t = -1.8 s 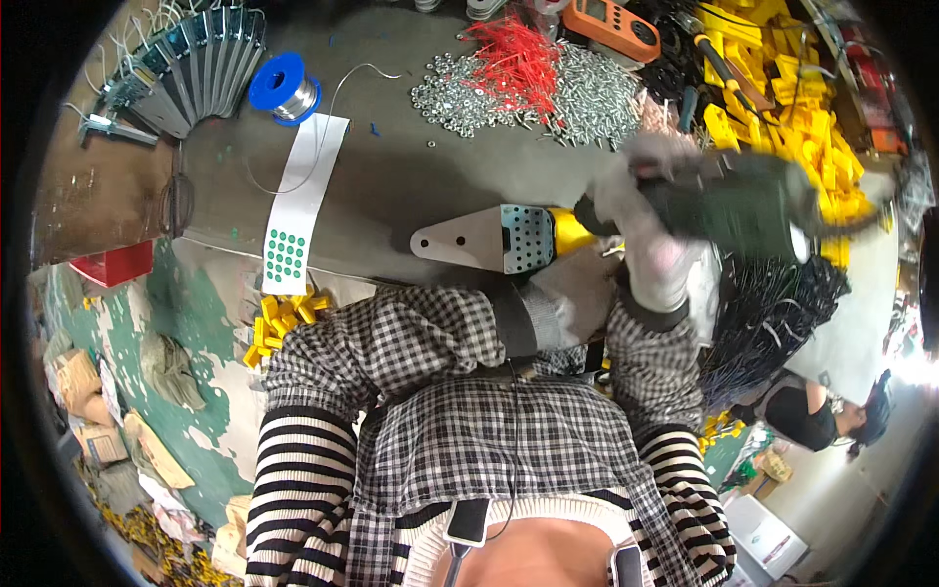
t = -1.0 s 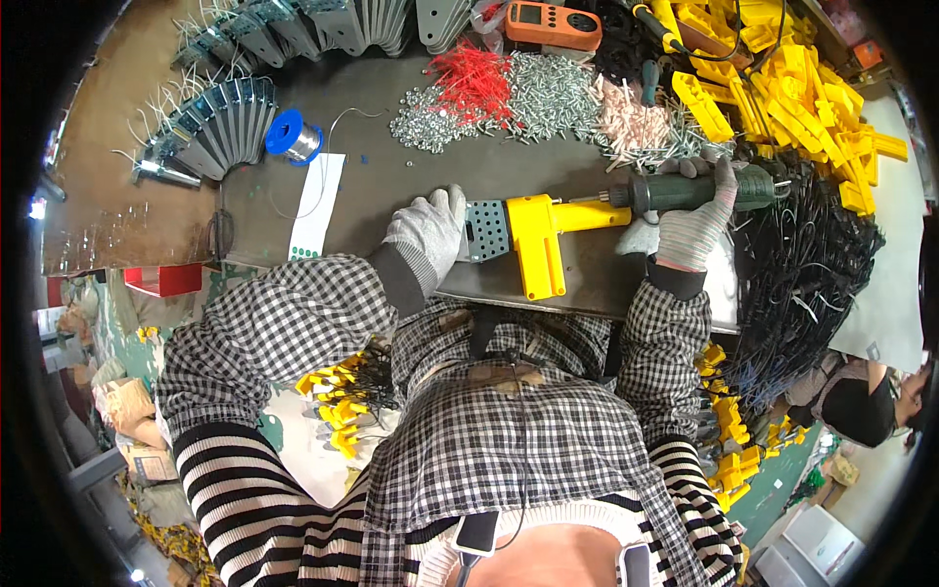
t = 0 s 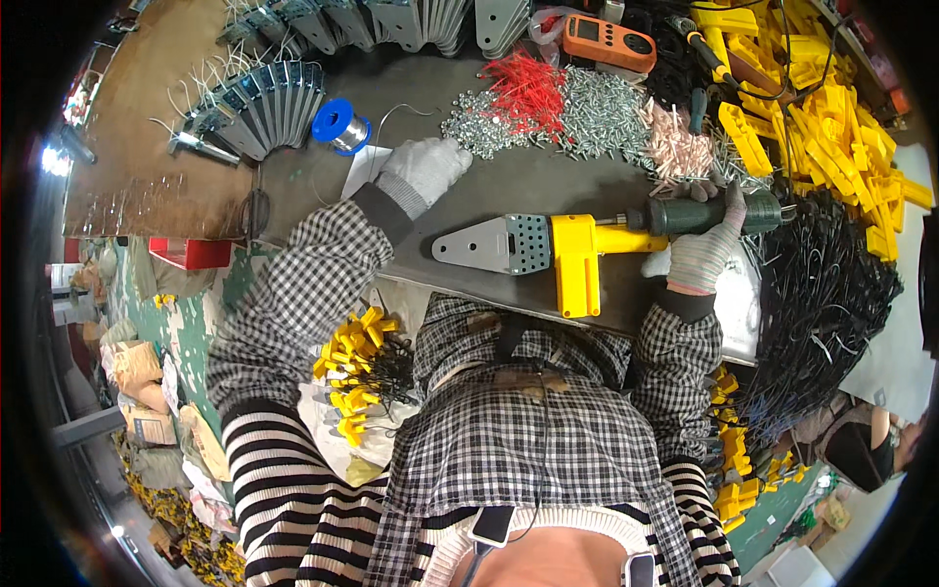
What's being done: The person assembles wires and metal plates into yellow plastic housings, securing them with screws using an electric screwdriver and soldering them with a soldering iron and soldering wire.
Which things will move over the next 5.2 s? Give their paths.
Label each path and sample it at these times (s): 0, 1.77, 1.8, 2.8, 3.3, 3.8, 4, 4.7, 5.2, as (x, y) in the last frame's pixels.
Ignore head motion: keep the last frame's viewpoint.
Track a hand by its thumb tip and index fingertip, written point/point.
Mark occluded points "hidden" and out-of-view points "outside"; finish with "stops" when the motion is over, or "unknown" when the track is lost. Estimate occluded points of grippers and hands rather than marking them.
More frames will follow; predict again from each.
dark green electric screwdriver: (707, 214) (712, 223) (714, 223) (737, 255) (725, 262) (718, 261) (729, 263) (718, 258) (717, 250)
left hand: (450, 165)/(449, 163) (540, 251)/(537, 223) (540, 251)/(538, 223) (425, 180)/(435, 167) (462, 174)/(460, 171) (526, 250)/(523, 241) (526, 251)/(523, 245) (533, 255)/(532, 243) (535, 254)/(532, 234)
right hand: (737, 185)/(721, 183) (744, 194)/(729, 195) (743, 194)/(729, 195) (773, 230)/(758, 217) (760, 240)/(745, 225) (750, 239)/(736, 226) (765, 242)/(751, 228) (756, 236)/(740, 232) (747, 221)/(738, 222)

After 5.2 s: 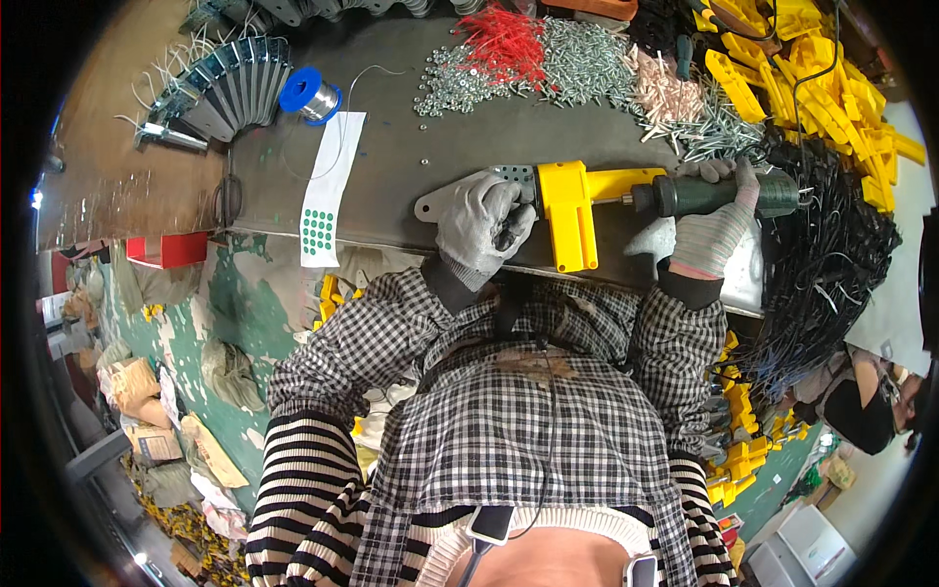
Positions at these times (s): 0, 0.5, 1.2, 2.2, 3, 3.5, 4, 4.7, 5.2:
left hand: (523, 211)/(518, 188) (508, 172)/(480, 115) (471, 190)/(472, 136) (514, 188)/(502, 153) (518, 158)/(514, 142) (525, 212)/(523, 199) (522, 216)/(526, 205) (526, 218)/(523, 206) (531, 225)/(527, 203)

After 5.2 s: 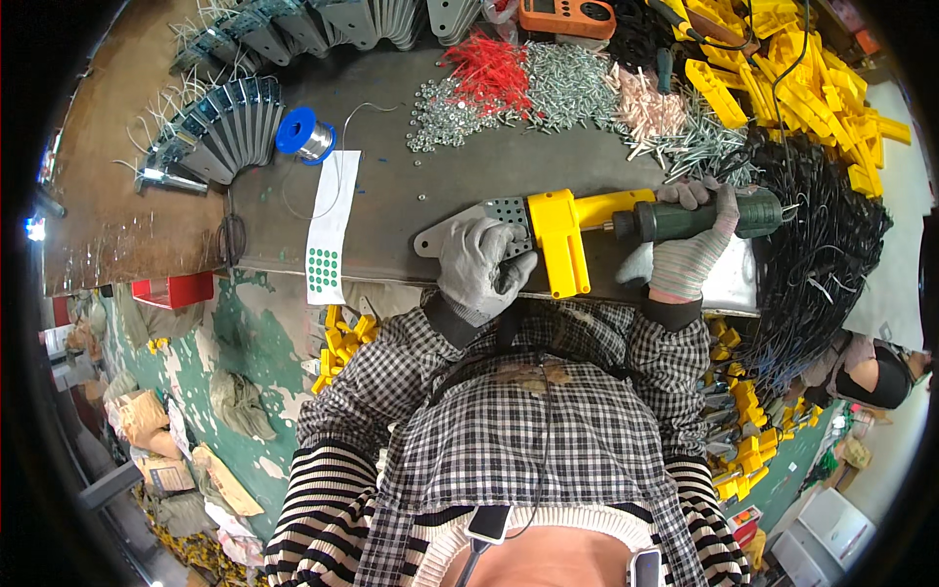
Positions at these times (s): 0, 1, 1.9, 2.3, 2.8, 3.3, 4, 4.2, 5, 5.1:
dark green electric screwdriver: (698, 217) (865, 234) (846, 210) (844, 221) stops
assembled yellow housing with metal plate and cord: (555, 226) (543, 228) (548, 228) (554, 229) (518, 198) (459, 211) (481, 197) (507, 193) (484, 192) (401, 265)
left hand: (521, 253)/(514, 234) (491, 256)/(492, 231) (499, 263)/(498, 234) (500, 259)/(488, 209) (485, 250)/(461, 205) (335, 312)/(344, 286) (326, 310)/(301, 297) (465, 297)/(449, 269) (519, 208)/(510, 163) (439, 284)/(439, 235)
right hand: (730, 190)/(713, 188) (792, 172)/(787, 169) (832, 239)/(848, 233) (765, 150)/(759, 136) outside (407, 87)/(383, 67) (492, 145)/(483, 136) (540, 153)/(534, 140) outside (537, 8)/outside

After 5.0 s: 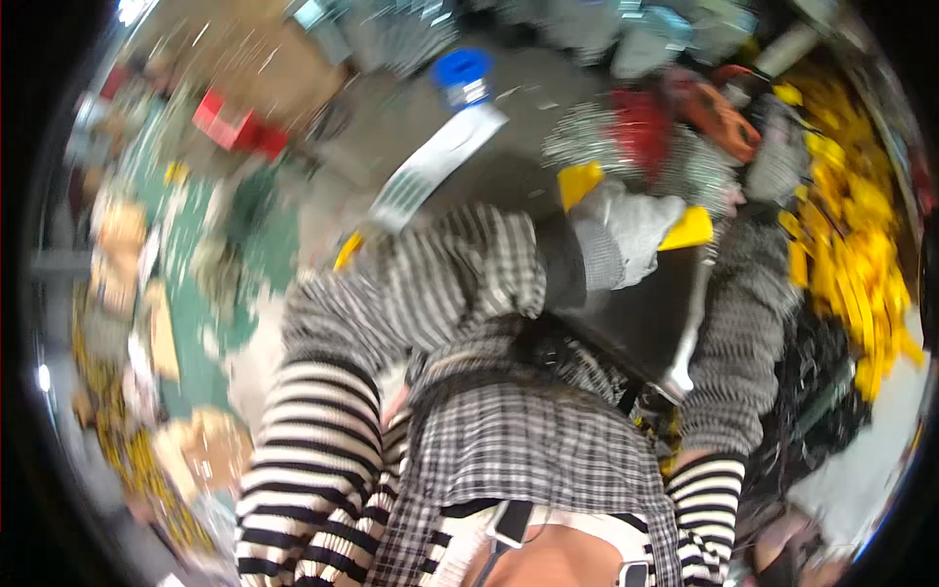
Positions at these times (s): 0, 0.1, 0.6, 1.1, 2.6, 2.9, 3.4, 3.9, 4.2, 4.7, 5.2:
assembled yellow housing with metal plate and cord: (624, 220) (530, 231) (337, 286) hidden hidden hidden hidden hidden hidden hidden hidden
gray metal plate with white wires: hidden hidden hidden (653, 46) (601, 269) (603, 265) (608, 270) (614, 275) (614, 275) (614, 275) hidden
yellow plastic housing: (807, 258) (807, 258) (807, 258) (807, 258) (807, 258) (807, 258) (813, 235) (764, 309) (764, 306) (767, 288) (761, 279)
long silver screw: hidden hidden hidden hidden hidden hidden hidden (778, 345) (780, 328) (768, 322) hidden
left hand: (634, 249)/(649, 212) (540, 267)/(567, 228) (385, 311)/(386, 283) (668, 76)/(635, 54) (659, 327)/(688, 278) (658, 327)/(687, 284) (806, 281)/(804, 269) (732, 299)/(737, 270) (722, 294)/(731, 261) (720, 294)/(727, 257) (712, 287)/(724, 263)
right hand: (764, 125)/(768, 109) (738, 116)/(734, 98) (437, 340)/(428, 329) (570, 339)/(570, 312) (668, 332)/(686, 314) (728, 351)/(732, 343) (746, 349)/(755, 347) (798, 338)/(791, 331) (775, 334)/(772, 330) (779, 324)/(781, 322) (781, 307)/(789, 299)

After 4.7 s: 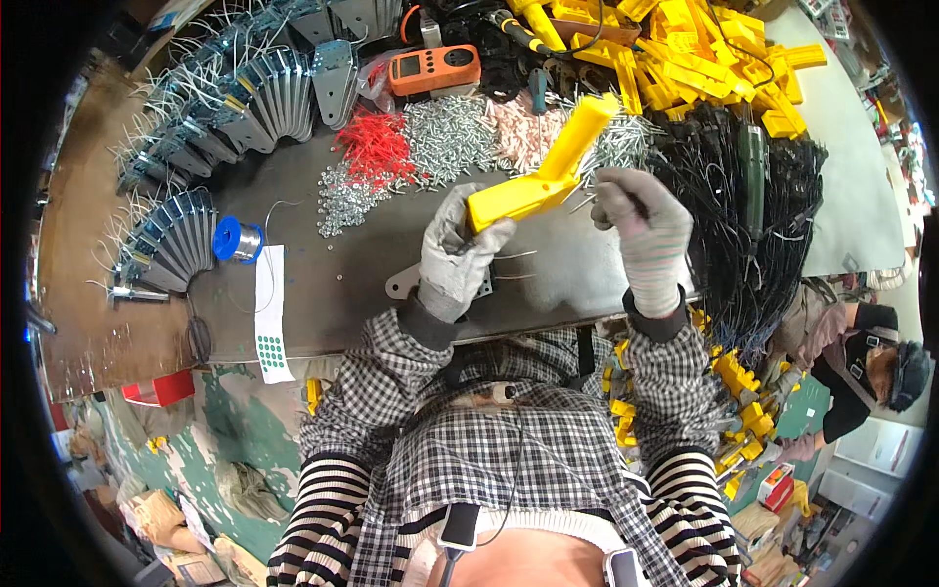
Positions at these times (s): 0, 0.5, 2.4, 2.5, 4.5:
dark green electric screwdriver: (753, 179) (753, 179) (753, 179) (753, 179) (812, 201)
gray metal plate with white wires: (437, 280) hidden (409, 264) (409, 268) (426, 283)
yellow plastic housing: (543, 183) (535, 181) (498, 246) (496, 247) (516, 264)
left hand: (509, 232)/(489, 196) (496, 235)/(484, 208) (446, 275)/(430, 223) (453, 282)/(433, 226) (501, 302)/(521, 242)
right hand: (593, 193)/(598, 187) (568, 185)/(570, 170) (508, 268)/(507, 249) (507, 271)/(505, 251) (797, 186)/(795, 160)

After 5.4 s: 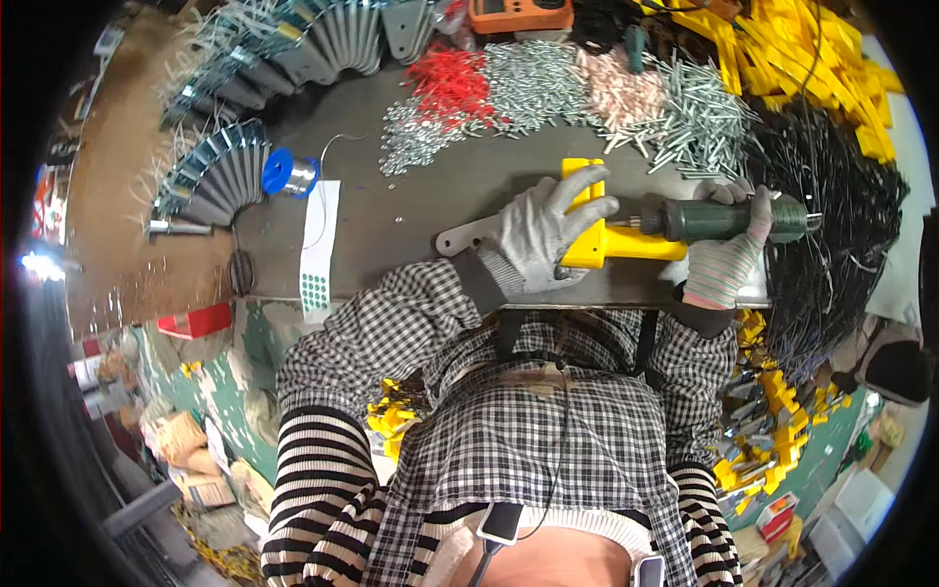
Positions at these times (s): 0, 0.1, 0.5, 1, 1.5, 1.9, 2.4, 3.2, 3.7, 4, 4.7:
dark green electric screwdriver: (726, 220) (724, 213) (726, 210) (722, 216) (723, 222) (724, 225) (723, 225) (724, 225) (725, 223) (724, 220) (754, 217)
left hand: (577, 264)/(609, 203) (574, 264)/(607, 197) (395, 223)/(394, 212) (525, 226)/(523, 213) (531, 232)/(534, 216) (531, 232)/(536, 216) (530, 231)/(535, 215) (532, 229)/(535, 212) (564, 270)/(538, 215) (567, 271)/(541, 216) (404, 186)/(399, 167)
right hand: (763, 191)/(755, 193) (758, 185)/(748, 182) (767, 182)/(744, 168) (765, 191)/(742, 178) (763, 201)/(762, 195) (771, 207)/(748, 195) (769, 205)/(746, 194) (771, 208)/(749, 197) (769, 210)/(752, 196) (763, 200)/(750, 187) (794, 200)/(773, 177)

